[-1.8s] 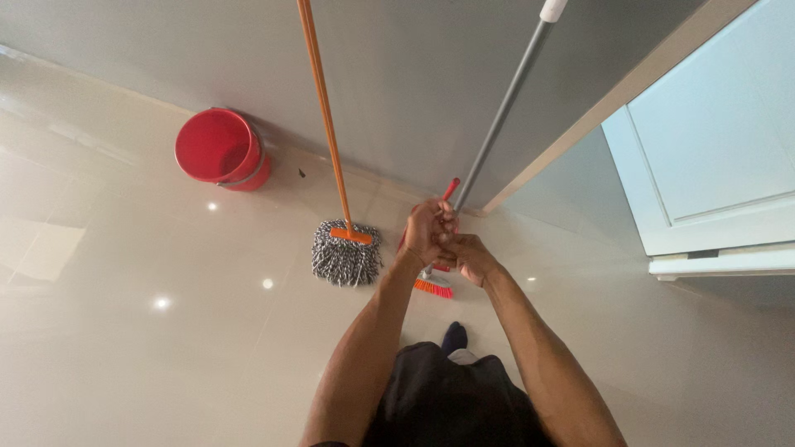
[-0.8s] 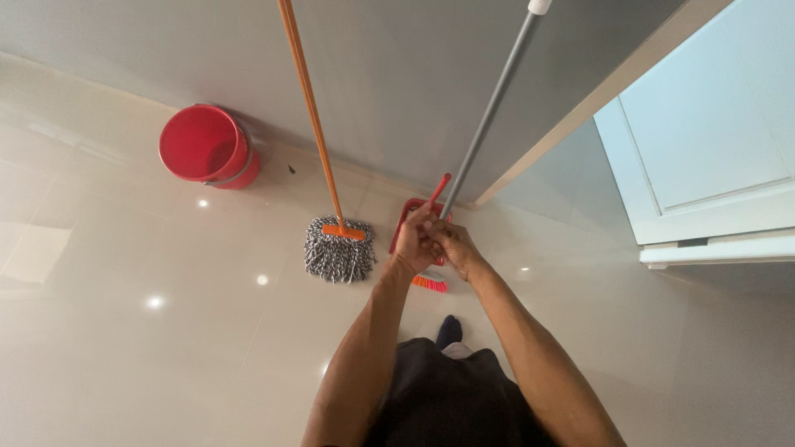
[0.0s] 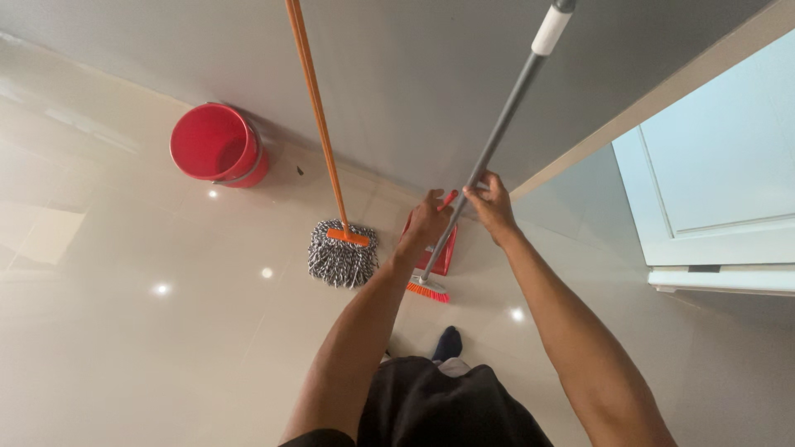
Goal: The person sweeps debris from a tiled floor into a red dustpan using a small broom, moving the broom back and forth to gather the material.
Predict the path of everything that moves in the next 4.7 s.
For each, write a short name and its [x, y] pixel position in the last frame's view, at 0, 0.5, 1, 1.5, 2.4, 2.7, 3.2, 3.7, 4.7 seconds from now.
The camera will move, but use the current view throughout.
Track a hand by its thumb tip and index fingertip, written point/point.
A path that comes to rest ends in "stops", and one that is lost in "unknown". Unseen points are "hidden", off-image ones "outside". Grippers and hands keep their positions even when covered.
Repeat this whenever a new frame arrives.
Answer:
broom with gray handle and pink-orange bristles: [472, 184] [463, 239] [383, 334] [422, 345] [437, 380] [452, 390] [496, 364] [534, 316] [497, 295]
red long-handled dustpan: [435, 248] [435, 248] [435, 248] [435, 248] [435, 248] [435, 248] [435, 248] [435, 248] [497, 265]
left hand: [449, 207]/[439, 188] [472, 230]/[468, 230] [416, 304]/[416, 304] [442, 305]/[441, 302] [437, 334]/[420, 327] [461, 332]/[438, 330] [491, 300]/[472, 302] [518, 271]/[502, 273] [475, 282]/[470, 279]
right hand: [465, 186]/[478, 167] [430, 274]/[432, 252] [446, 332]/[444, 328] [458, 320]/[441, 294] [476, 334]/[494, 350] [498, 348]/[514, 366] [530, 308]/[551, 329] [582, 320]/[571, 287] [540, 231]/[547, 221]

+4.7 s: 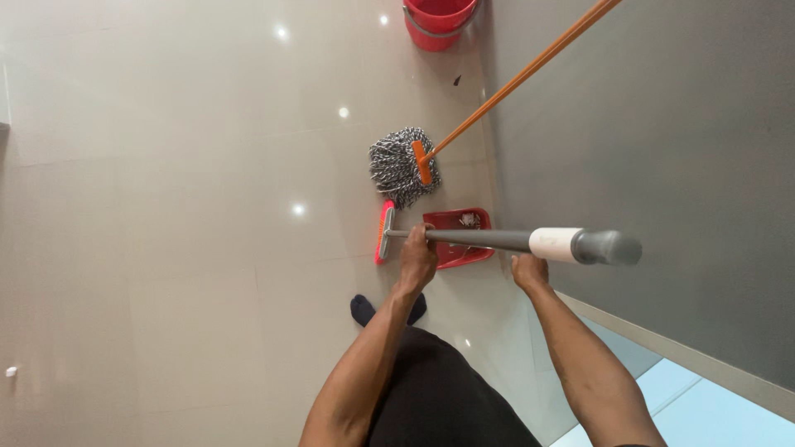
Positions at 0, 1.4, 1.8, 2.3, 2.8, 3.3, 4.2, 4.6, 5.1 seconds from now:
broom with gray handle and pink-orange bristles: [457, 236] [411, 226] [404, 233] [444, 297] [451, 296] [406, 287] [361, 272] [354, 312] [391, 286]
red long-handled dustpan: [462, 238] [449, 229] [436, 255] [412, 287] stops
left hand: [433, 233]/[432, 227] [396, 212]/[400, 201] [391, 218]/[395, 207] [421, 275]/[427, 265] [436, 272]/[448, 268] [406, 256]/[418, 252] [367, 235]/[371, 236] [357, 287]/[368, 290] [394, 249]/[405, 241]
right hand: [510, 256]/[522, 256] [483, 303]/[486, 310] [481, 330]/[484, 337] [506, 341]/[500, 317] outside [400, 393]/[380, 413] [356, 361]/[329, 367] [328, 423]/[313, 410] [391, 370]/[363, 379]

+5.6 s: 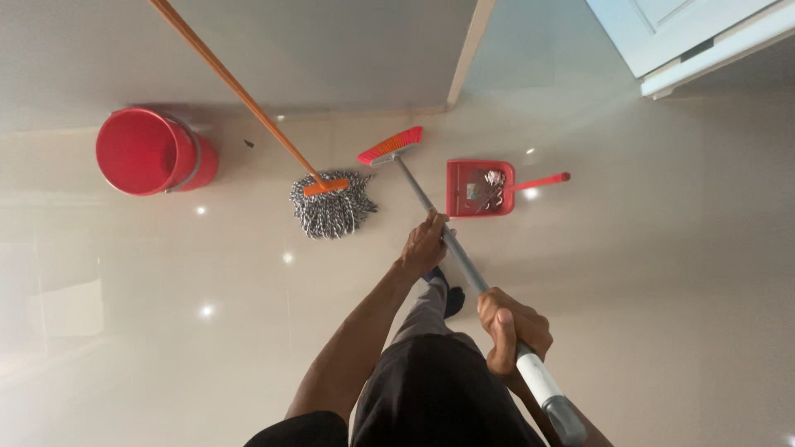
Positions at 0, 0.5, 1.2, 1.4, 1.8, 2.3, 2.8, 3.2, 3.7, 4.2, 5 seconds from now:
broom with gray handle and pink-orange bristles: [462, 258] [416, 275] [362, 266] [352, 259] [374, 309] [349, 272] [376, 281] [383, 273] [431, 273] [460, 283] [416, 261]
left hand: [452, 233]/[445, 223] [407, 243]/[411, 223] [357, 238]/[360, 223] [347, 241]/[353, 220] [369, 293]/[376, 273] [348, 255]/[354, 238] [370, 257]/[371, 243] [383, 251]/[377, 234] [422, 253]/[420, 235] [454, 265]/[452, 250] [410, 242]/[403, 228]
right hand: [505, 306]/[501, 338] [431, 346]/[434, 361] [358, 336]/[370, 350] [346, 323]/[349, 339] [374, 399]/[378, 420] [338, 329]/[336, 346] [376, 354]/[386, 372] [396, 322]/[392, 337] [462, 336]/[467, 358] [484, 345]/[488, 369] [444, 306]/[444, 327]

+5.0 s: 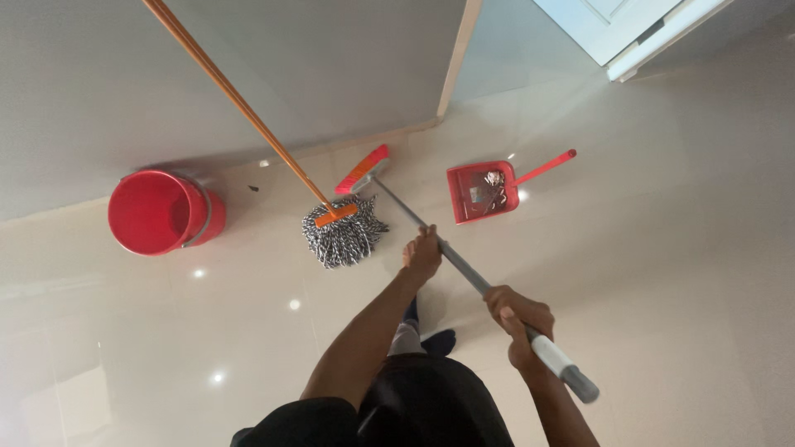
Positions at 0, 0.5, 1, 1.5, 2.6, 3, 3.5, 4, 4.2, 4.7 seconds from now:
broom with gray handle and pink-orange bristles: [457, 262] [480, 291] [478, 288] [548, 256] [653, 250] [660, 242] [623, 216] [461, 194] [459, 237] [470, 238]
red long-handled dustpan: [484, 190] [484, 190] [484, 190] [484, 190] [484, 190] [484, 190] [484, 190] [527, 176] [526, 176] [541, 177]
left hand: [442, 243]/[432, 230] [464, 276]/[457, 262] [461, 277]/[459, 261] [520, 258]/[508, 250] [596, 244]/[591, 230] [617, 241]/[608, 228] [585, 223]/[577, 215] [479, 195]/[470, 200] [477, 203]/[476, 217] [492, 190]/[481, 186]
right hand: [505, 305]/[507, 327] [535, 368]/[535, 388] [516, 347]/[517, 369] [747, 295]/[709, 298] outside outside outside/[794, 190] [598, 185]/[616, 166] [592, 181]/[613, 160] [609, 179]/[611, 176]

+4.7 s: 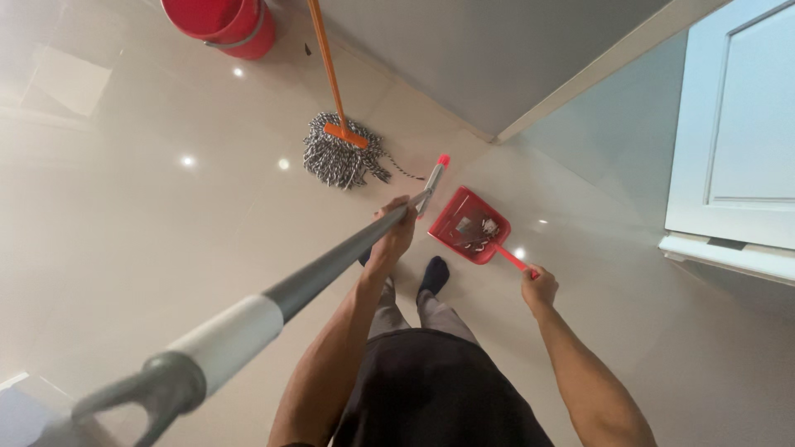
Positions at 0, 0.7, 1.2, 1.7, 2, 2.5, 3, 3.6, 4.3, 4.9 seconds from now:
broom with gray handle and pink-orange bristles: [366, 238] [402, 271] [331, 256] [324, 284] [281, 284] [224, 282] [329, 241] [359, 207] [364, 192] [369, 220]
red long-handled dustpan: [472, 227] [451, 252] [403, 266] [411, 277] [411, 273] [392, 223] [352, 169] [327, 149] [322, 160] [322, 160]
string mop with orange handle: [335, 93] [335, 93] [335, 93] [335, 93] [335, 93] [335, 93] [335, 93] [335, 93] [335, 93] outside
left hand: [412, 208]/[406, 199] [419, 233]/[417, 229] [376, 235]/[375, 230] [352, 263]/[350, 257] [316, 264]/[321, 263] [246, 244]/[254, 250] [299, 224]/[297, 225] [330, 204]/[324, 206] [334, 188]/[328, 196] [340, 206]/[336, 214]
right hand: [524, 265]/[528, 263] [488, 330]/[486, 329] [442, 332]/[437, 337] [460, 338]/[463, 340] [474, 334]/[476, 332] [466, 253]/[474, 250] [428, 161]/[434, 156] [385, 135]/[390, 130] [420, 22]/[426, 30] outside

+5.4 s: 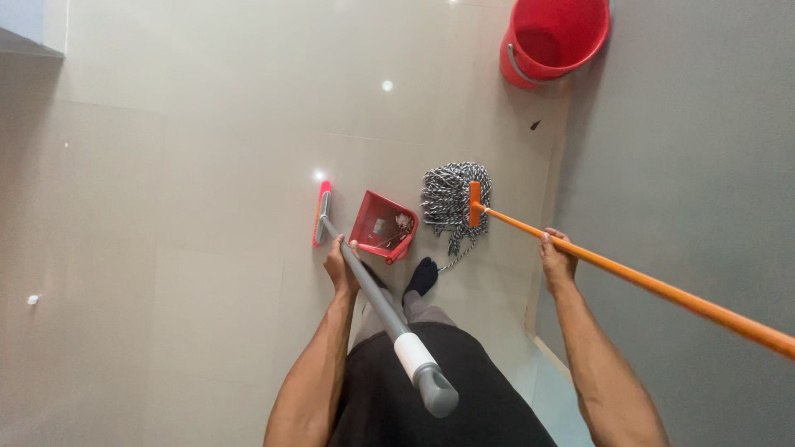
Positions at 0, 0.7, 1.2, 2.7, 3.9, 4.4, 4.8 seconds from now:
broom with gray handle and pink-orange bristles: [364, 278] [366, 280] [340, 282] [437, 271] [432, 292] [429, 289] [411, 293]
string mop with orange handle: [527, 228] [550, 293] [543, 275] [466, 277] [508, 285] [501, 280] [501, 280]
left hand: [354, 240]/[342, 235] [351, 236]/[339, 231] [341, 248]/[339, 248] [401, 263]/[397, 269] [398, 265]/[394, 272] [398, 269]/[392, 275] [373, 270]/[371, 276]
right hand: [541, 232]/[543, 230] [598, 295]/[597, 295] [589, 277]/[590, 279] [517, 269]/[526, 269] [530, 289]/[535, 292] [522, 295]/[543, 293] [457, 302]/[477, 278]

